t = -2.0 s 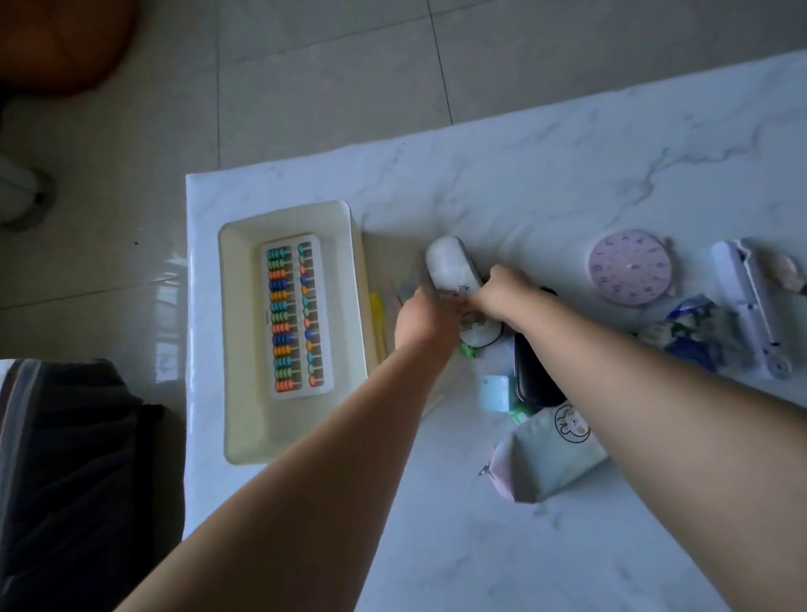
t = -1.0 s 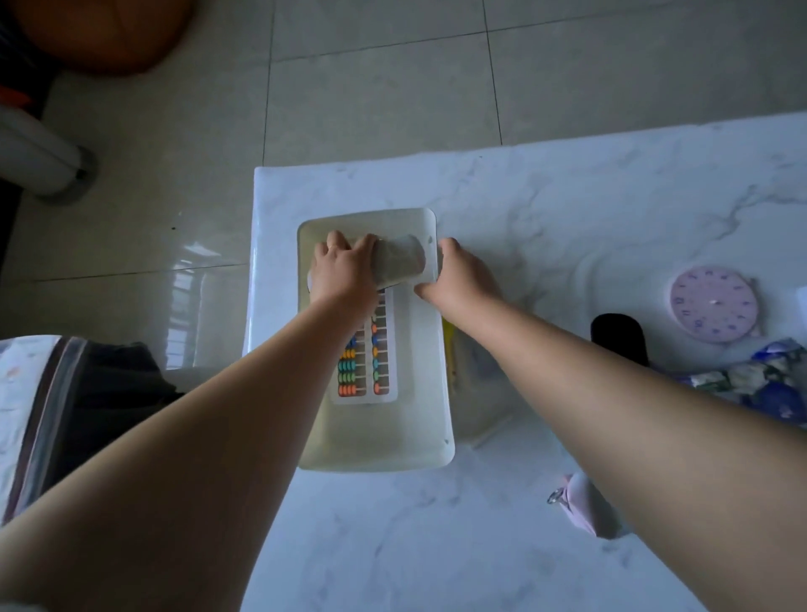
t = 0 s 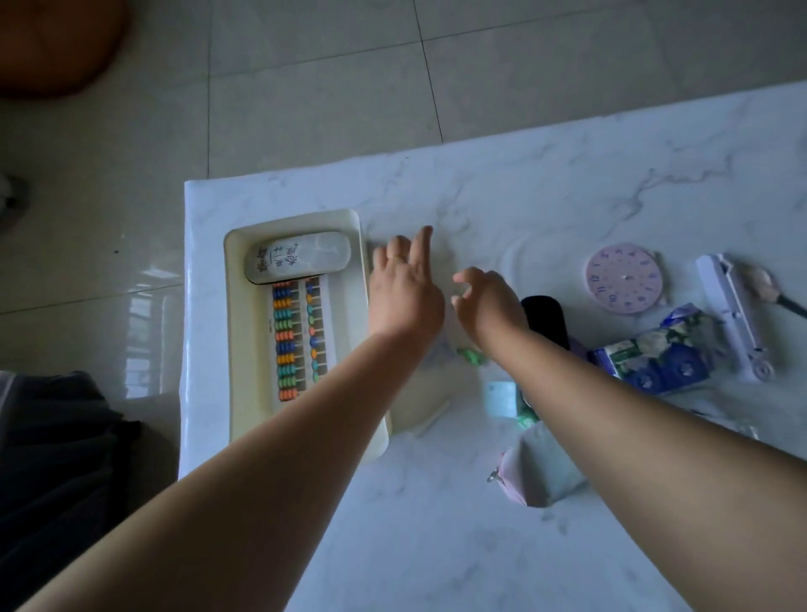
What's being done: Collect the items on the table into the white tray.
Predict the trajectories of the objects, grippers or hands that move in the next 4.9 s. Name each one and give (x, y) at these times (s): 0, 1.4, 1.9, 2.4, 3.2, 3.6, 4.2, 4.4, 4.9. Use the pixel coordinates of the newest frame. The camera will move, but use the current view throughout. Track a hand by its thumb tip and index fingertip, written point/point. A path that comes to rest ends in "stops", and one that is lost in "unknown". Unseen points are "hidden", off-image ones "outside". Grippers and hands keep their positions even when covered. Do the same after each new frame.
purple glasses case with yellow star: (546, 331) (320, 301) (308, 295) (302, 294) stops
clear pastel geometry set case: (423, 326) (423, 326) (422, 320) (422, 317) (406, 309) (314, 343) stops
left hand: (422, 284)/(418, 222) (319, 334)/(309, 281) (293, 314)/(299, 270) (334, 308)/(310, 270) (379, 341)/(383, 245) (317, 366)/(308, 283) (311, 358)/(308, 310) (294, 364)/(303, 319) (374, 366)/(365, 316)
right hand: (458, 294)/(458, 276) (347, 313)/(352, 265) (349, 289)/(347, 267) (412, 313)/(455, 294) (410, 279)/(409, 262) (308, 340)/(318, 299) (341, 346)/(328, 290) (345, 332)/(332, 303) (424, 357)/(406, 330)

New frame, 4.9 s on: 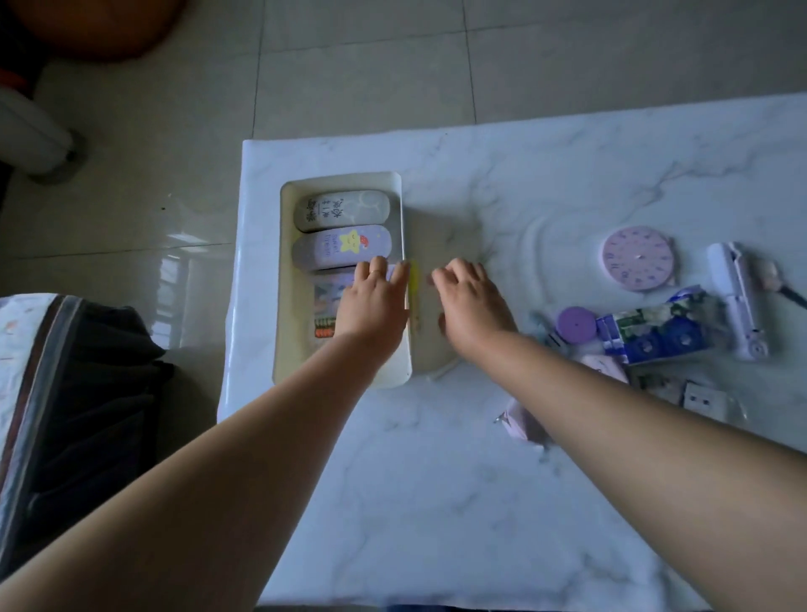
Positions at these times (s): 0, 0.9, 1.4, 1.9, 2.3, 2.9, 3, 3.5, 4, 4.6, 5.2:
green and pink pencil pouch: (555, 404) (579, 405) (478, 328) (349, 343) (353, 353) stops
blue floral tissue pack: (657, 329) (657, 329) (657, 329) (657, 329) (657, 329) (657, 329) (657, 329) (663, 323) (612, 272) (350, 277) (342, 285)
left hand: (406, 307)/(402, 262) (549, 421)/(547, 371) (453, 292)/(450, 300) (315, 318)/(331, 307) (324, 323)/(335, 316) (514, 302)/(520, 270) (564, 321)/(561, 278) (642, 360)/(651, 302) (581, 294)/(601, 236) (331, 299)/(326, 254) (378, 298)/(353, 232)
right hand: (451, 303)/(437, 279) (615, 383)/(581, 341) (501, 294)/(484, 292) (369, 304)/(357, 300) (380, 317)/(372, 310) (557, 290)/(536, 268) (608, 292)/(584, 269) (677, 315)/(660, 298) (612, 308)/(627, 235) (384, 289)/(365, 245) (372, 302)/(367, 240)

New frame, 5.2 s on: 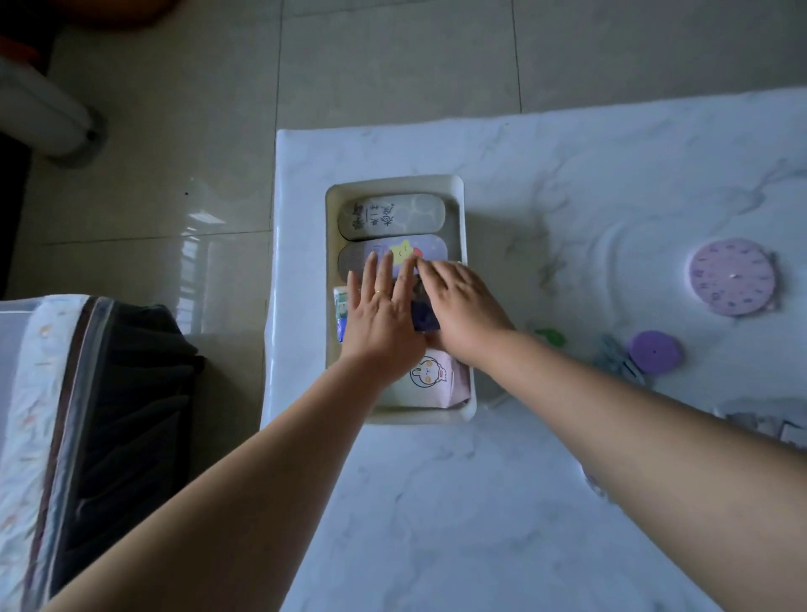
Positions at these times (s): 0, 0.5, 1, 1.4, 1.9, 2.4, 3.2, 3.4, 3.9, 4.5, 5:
long lavender stapler: outside outside outside outside (687, 261) (427, 238) (397, 253) stops
pink toy clock: (731, 276) (731, 276) (731, 276) (731, 276) (731, 276) (731, 276) (731, 276) (731, 276) (726, 276) (699, 281) (657, 295)
small purple disc: (654, 352) (654, 352) (654, 352) (654, 352) (654, 352) (654, 352) (654, 352) (654, 352) (654, 352) (672, 346) (648, 293)
left hand: (435, 324)/(408, 249) (602, 306)/(597, 234) (761, 314)/(754, 239) (802, 322)/outside (676, 256)/(678, 232) (406, 252)/(402, 222) (426, 247)/(440, 207) (522, 256)/(536, 215) (667, 365)/(667, 319) (664, 341)/(655, 328) (646, 288)/(645, 298)
right hand: (426, 325)/(421, 256) (621, 303)/(643, 246) outside outside (705, 270)/(694, 241) (482, 241)/(462, 219) (499, 253)/(483, 226) (581, 259)/(575, 228) (719, 297)/(768, 251) (704, 298)/(759, 266) (656, 288)/(693, 283)

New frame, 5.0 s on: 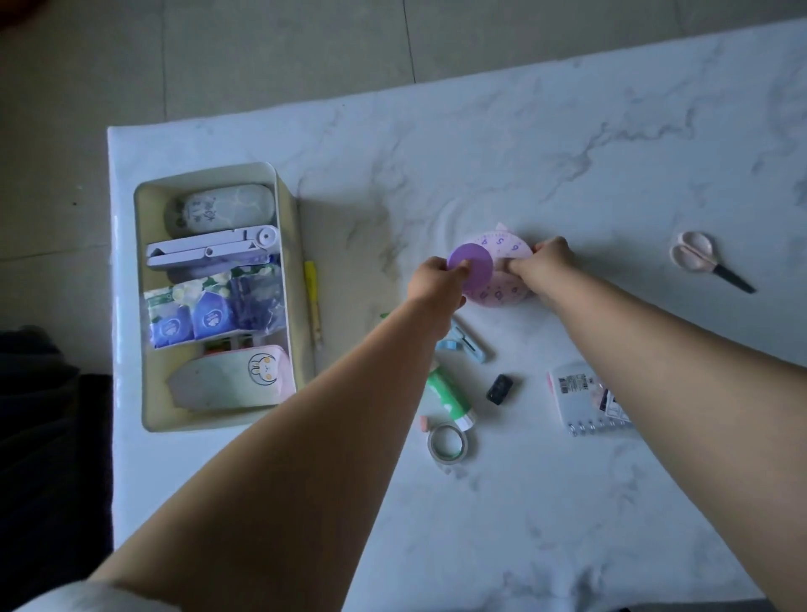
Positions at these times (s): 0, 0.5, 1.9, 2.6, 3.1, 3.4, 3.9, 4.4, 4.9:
pink toy clock: (499, 268) (305, 188) (228, 209) stops
small purple disc: (469, 266) (216, 210) (172, 217) stops
light blue utility knife: (467, 341) hidden hidden (451, 311) (256, 323) (261, 342) (270, 372) stops
yellow pen: (314, 300) (314, 300) (314, 300) (314, 300) (314, 300) (314, 300) (307, 291) (345, 293) (284, 278)
small green clip: (395, 320) (395, 320) (395, 320) (395, 320) (395, 319) (394, 318) (394, 317) (416, 296) (330, 295)
left hand: (467, 262)/(465, 272) (195, 207)/(212, 222) (343, 278)/(358, 252) (361, 361)/(365, 342) (204, 366)/(216, 343) (248, 370)/(255, 346) (320, 337)/(320, 325) (333, 342)/(331, 334) (259, 298)/(260, 296)
right hand: (491, 260)/(533, 253) (326, 166)/(327, 154) (405, 282)/(400, 260) (462, 329)/(465, 317) (263, 348)/(261, 334) (359, 308)/(350, 299) (389, 327)/(391, 301) (421, 298)/(415, 289) (326, 301)/(322, 296)

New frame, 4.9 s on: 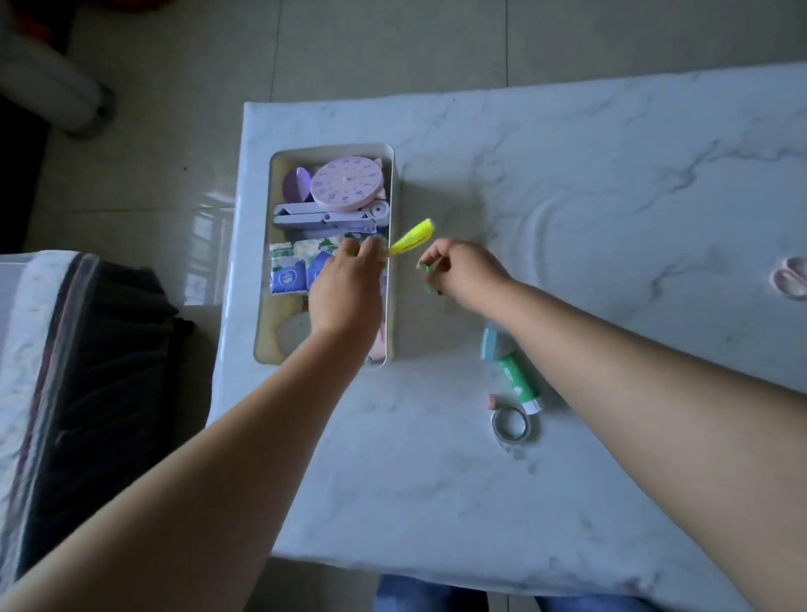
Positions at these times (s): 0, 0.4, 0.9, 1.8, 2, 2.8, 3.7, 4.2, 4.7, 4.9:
yellow pen: (398, 245) (342, 362) stops
small green clip: (425, 269) (347, 318) hidden hidden hidden hidden hidden hidden hidden hidden
small teal box: (493, 343) (493, 343) (493, 343) (342, 318) (330, 329) (313, 350) stops
small blue wrapped eraser: (517, 321) (519, 317) (523, 312) (398, 300) (345, 337) hidden hidden hidden hidden hidden
green glue stick: (520, 384) (520, 384) (520, 384) hidden hidden (523, 351) (347, 345) stops
left hand: (373, 259)/(373, 258) (296, 341)/(304, 322) (480, 373)/(480, 322) (348, 334)/(325, 309) (338, 346)/(307, 309) (490, 399)/(493, 380) (293, 348)/(289, 320) (444, 394)/(446, 364) (523, 438)/(520, 403) (518, 433)/(517, 404)
right hand: (425, 273)/(421, 268) (404, 298)/(398, 284) (542, 323)/(529, 306) (397, 315)/(395, 298) (399, 312)/(397, 289) (518, 375)/(540, 351) (356, 317)/(356, 287) (564, 351)/(548, 335) (576, 392)/(566, 372) (577, 392)/(569, 378)

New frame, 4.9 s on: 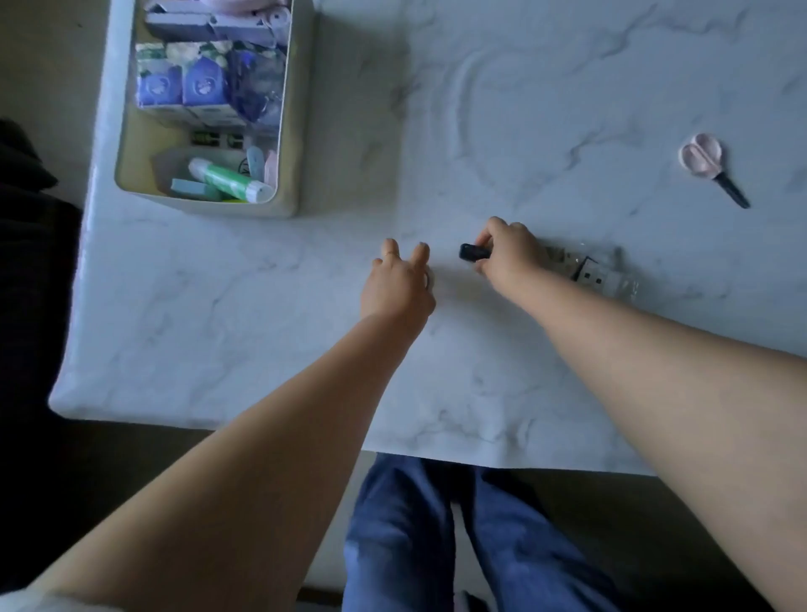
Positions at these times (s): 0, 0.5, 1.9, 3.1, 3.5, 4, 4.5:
small tape roll: (421, 278) (215, 144) (220, 141) (220, 141) hidden hidden hidden
small black block: (475, 252) (258, 124) hidden (267, 139) hidden hidden hidden
pink-handled scissors: (715, 172) (715, 172) (691, 180) (460, 155) (265, 143) (216, 168) (216, 168)
small clear packet with white label: (601, 278) (601, 278) (601, 278) (438, 187) (189, 154) (171, 168) (171, 168)
small spiral notebook: (562, 259) (562, 259) (562, 259) (562, 259) (562, 259) (562, 259) (553, 274)
left hand: (419, 290)/(421, 262) (218, 151)/(187, 116) (611, 208)/(608, 176) (405, 163)/(417, 155) (117, 134)/(146, 106) (235, 147)/(248, 117) (440, 251)/(443, 211)
right hand: (484, 259)/(478, 245) (269, 131)/(276, 109) (709, 198)/(721, 182) (477, 162)/(492, 161) (253, 145)/(259, 135) (358, 166)/(356, 155) (558, 257)/(567, 222)

